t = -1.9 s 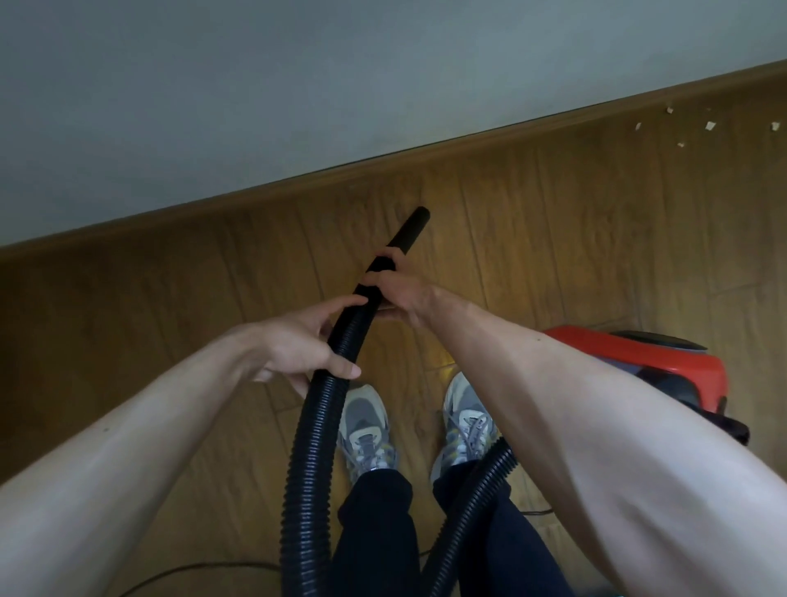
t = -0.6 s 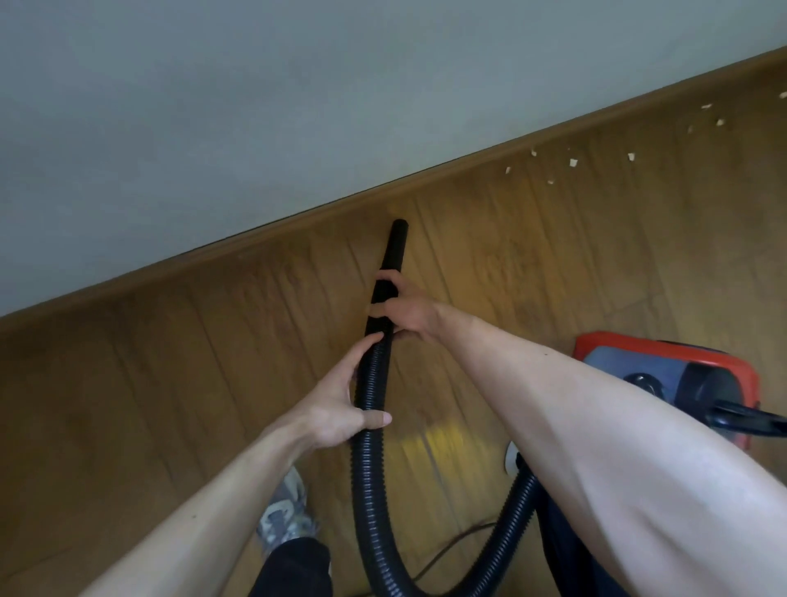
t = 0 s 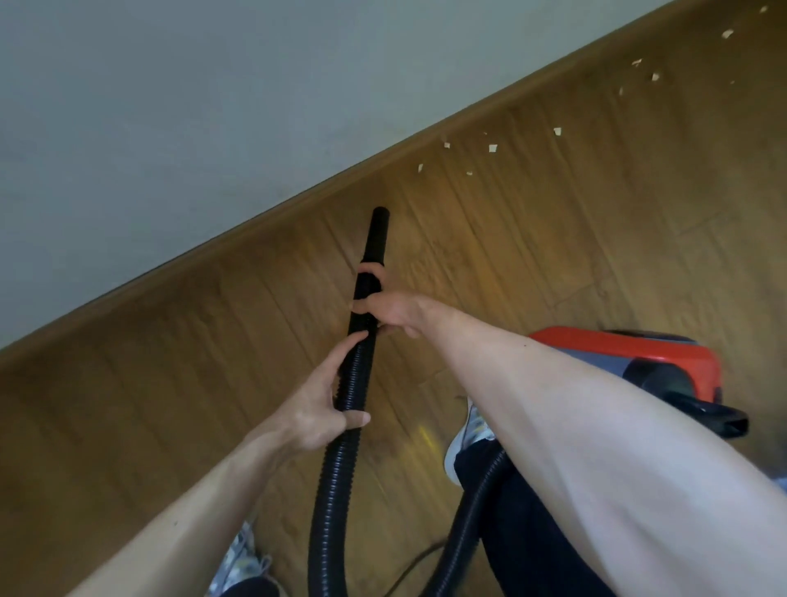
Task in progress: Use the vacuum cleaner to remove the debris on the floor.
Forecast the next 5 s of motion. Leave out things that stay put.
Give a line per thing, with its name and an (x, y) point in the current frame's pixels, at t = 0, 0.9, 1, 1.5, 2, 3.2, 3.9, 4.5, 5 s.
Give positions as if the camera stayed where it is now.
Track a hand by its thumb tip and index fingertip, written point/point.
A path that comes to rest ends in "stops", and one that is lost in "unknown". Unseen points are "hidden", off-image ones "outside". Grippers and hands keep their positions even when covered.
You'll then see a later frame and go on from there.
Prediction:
black vacuum hose with nozzle: (360, 341) (424, 280) (429, 275) (452, 273) (458, 280) (483, 251) (440, 251) (479, 232) (512, 220)
red canister vacuum cleaner: (639, 372) (563, 411) (560, 407) (573, 412) stops
left hand: (372, 415)/(369, 329) (439, 340)/(435, 265) (445, 332)/(440, 258) (460, 336)/(464, 261) (468, 343)/(474, 265) (483, 309)/(496, 236) (450, 307)/(455, 235) (484, 285)/(494, 214) (528, 257)/(522, 205)
right hand: (353, 308)/(353, 270) (418, 247)/(413, 209) (423, 240)/(418, 203) (446, 242)/(444, 205) (452, 247)/(449, 213) (478, 221)/(478, 189) (436, 220)/(431, 185) (477, 200)/(474, 167) (514, 186)/(518, 160)

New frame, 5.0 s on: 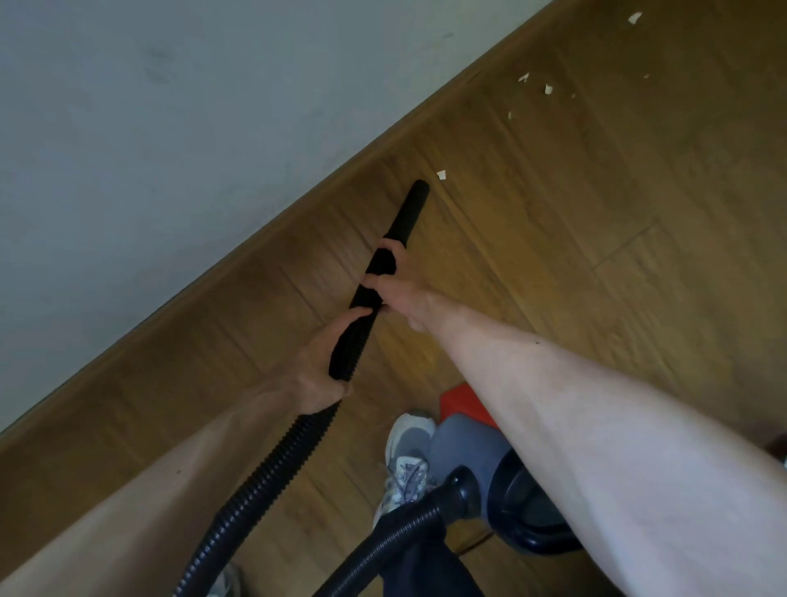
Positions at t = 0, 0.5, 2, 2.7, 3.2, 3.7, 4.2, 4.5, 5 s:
black vacuum hose with nozzle: (358, 322) (389, 321) (411, 255) (430, 190) (464, 168) (484, 160) (526, 173) (557, 172) (602, 159)
left hand: (363, 375)/(362, 308) (394, 389)/(403, 305) (393, 307)/(430, 239) (411, 240)/(450, 170) (454, 218)/(483, 146) (486, 206)/(503, 135) (538, 216)/(547, 149) (569, 213)/(577, 148) (615, 205)/(621, 138)
right hand: (361, 280)/(372, 242) (386, 280)/(392, 241) (425, 220)/(437, 189) (445, 160)/(457, 129) (472, 141)/(481, 112) (490, 129)/(493, 100) (529, 143)/(530, 109) (558, 144)/(560, 111) (599, 135)/(601, 103)

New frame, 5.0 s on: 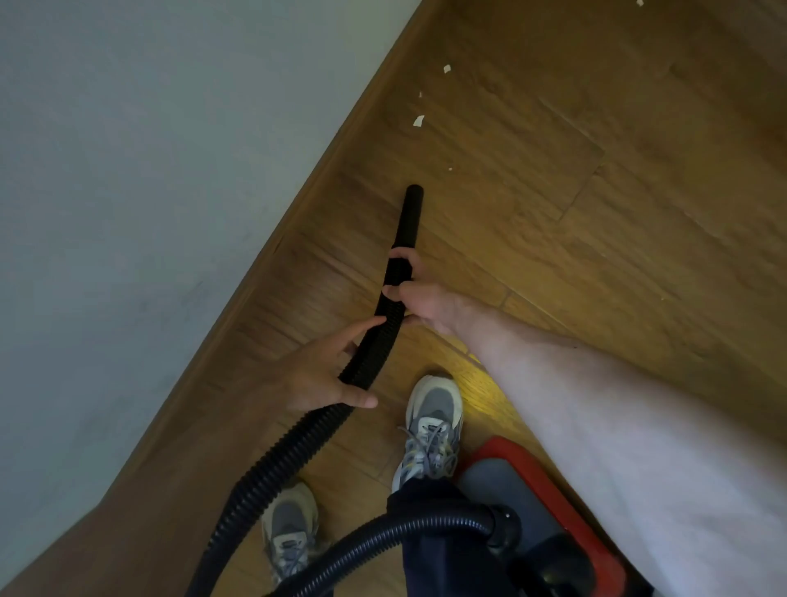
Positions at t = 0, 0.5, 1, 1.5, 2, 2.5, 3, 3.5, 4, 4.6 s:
black vacuum hose with nozzle: (384, 330) (416, 299) (388, 274) (373, 270) (380, 250) (380, 218) (406, 182) (452, 160) (483, 132) (527, 73)
left hand: (382, 406)/(387, 316) (406, 361)/(421, 284) (393, 339)/(393, 258) (380, 331)/(376, 250) (386, 308)/(388, 233) (388, 274)/(387, 195) (422, 227)/(411, 153) (474, 205)/(460, 132) (506, 178)/(489, 103) (564, 100)/(545, 43)
right hand: (387, 291)/(383, 254) (418, 260)/(415, 224) (388, 238)/(386, 200) (364, 245)/(372, 195) (368, 225)/(375, 177) (369, 189)/(378, 146) (396, 157)/(400, 116) (440, 132)/(436, 90) (469, 106)/(471, 70) (512, 52)/(503, 10)

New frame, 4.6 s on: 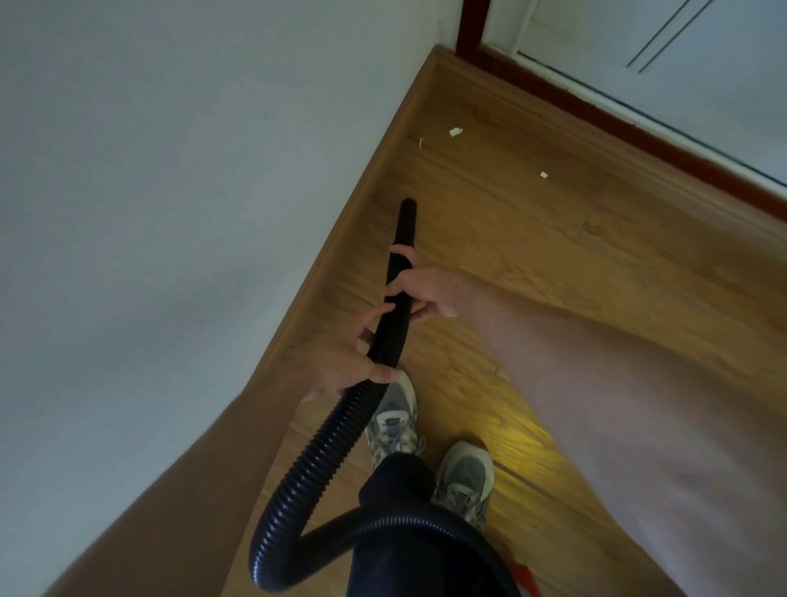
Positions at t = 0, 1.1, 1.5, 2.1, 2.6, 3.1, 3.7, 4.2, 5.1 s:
black vacuum hose with nozzle: (393, 322) (416, 239) (422, 234) (468, 248) (488, 262) (452, 232) (432, 240) (621, 287) outside
left hand: (401, 378)/(400, 307) (423, 280)/(418, 218) (427, 281)/(424, 217) (462, 294)/(475, 234) (477, 306)/(496, 250) (451, 280)/(456, 218) (424, 297)/(440, 220) (572, 364)/(637, 274) outside
right hand: (387, 296)/(386, 249) (410, 215)/(413, 175) (410, 209)/(421, 177) (467, 227)/(478, 197) (488, 241)/(505, 211) (451, 210)/(461, 178) (432, 214)/(444, 179) (629, 252)/(664, 205) outside

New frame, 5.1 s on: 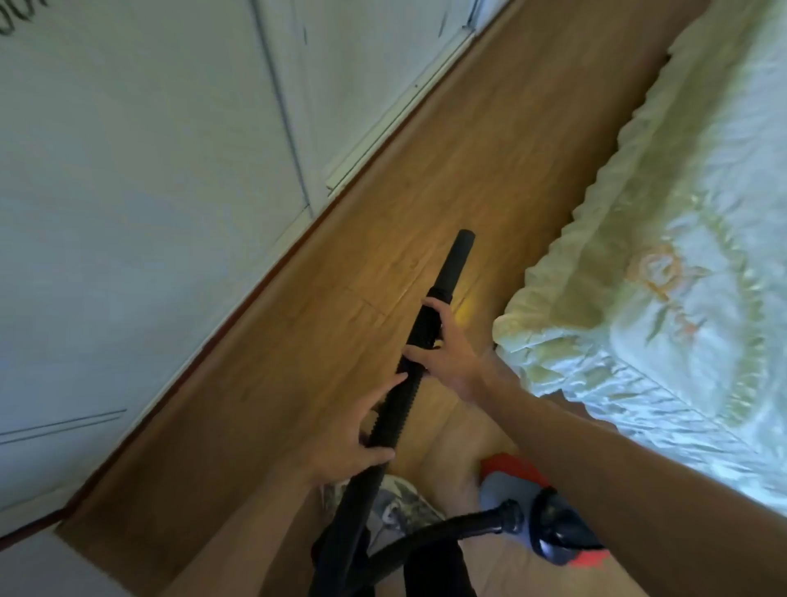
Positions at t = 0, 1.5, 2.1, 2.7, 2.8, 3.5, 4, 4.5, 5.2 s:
black vacuum hose with nozzle: (403, 386) outside outside outside outside outside outside outside outside
left hand: (398, 449)/(408, 373) outside outside outside outside outside outside outside outside
right hand: (402, 350)/(417, 302) outside outside outside/(635, 585) outside/(628, 559) (594, 562)/(617, 531) outside outside outside

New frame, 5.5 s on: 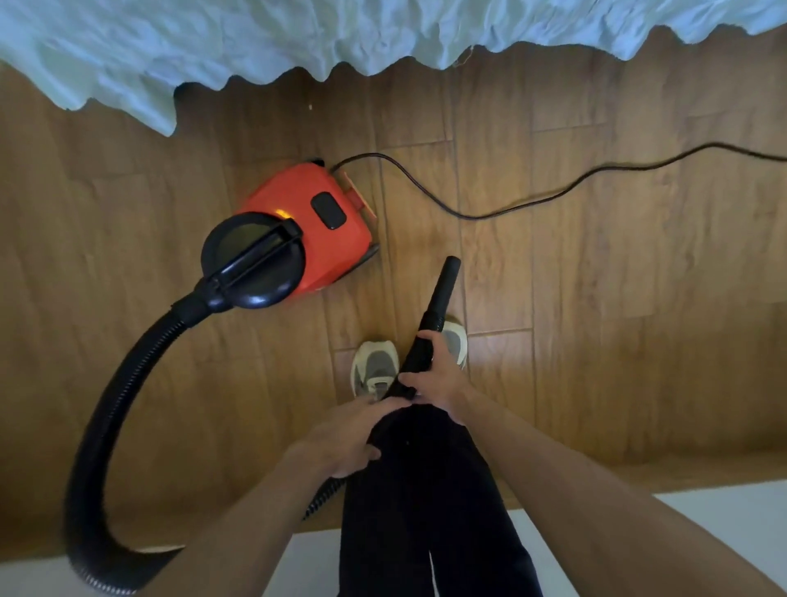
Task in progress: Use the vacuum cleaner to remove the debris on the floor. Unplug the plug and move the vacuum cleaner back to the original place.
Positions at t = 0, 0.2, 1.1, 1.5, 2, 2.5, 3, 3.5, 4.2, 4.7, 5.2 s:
black vacuum hose with nozzle: (406, 382) (403, 378) (463, 367) (726, 416) (726, 416) hidden hidden hidden hidden hidden hidden
left hand: (382, 447)/(411, 396) (387, 436)/(408, 389) (380, 341)/(362, 263) unknown
right hand: (400, 380)/(414, 338) (399, 375)/(414, 333) (453, 340)/(476, 285) unknown

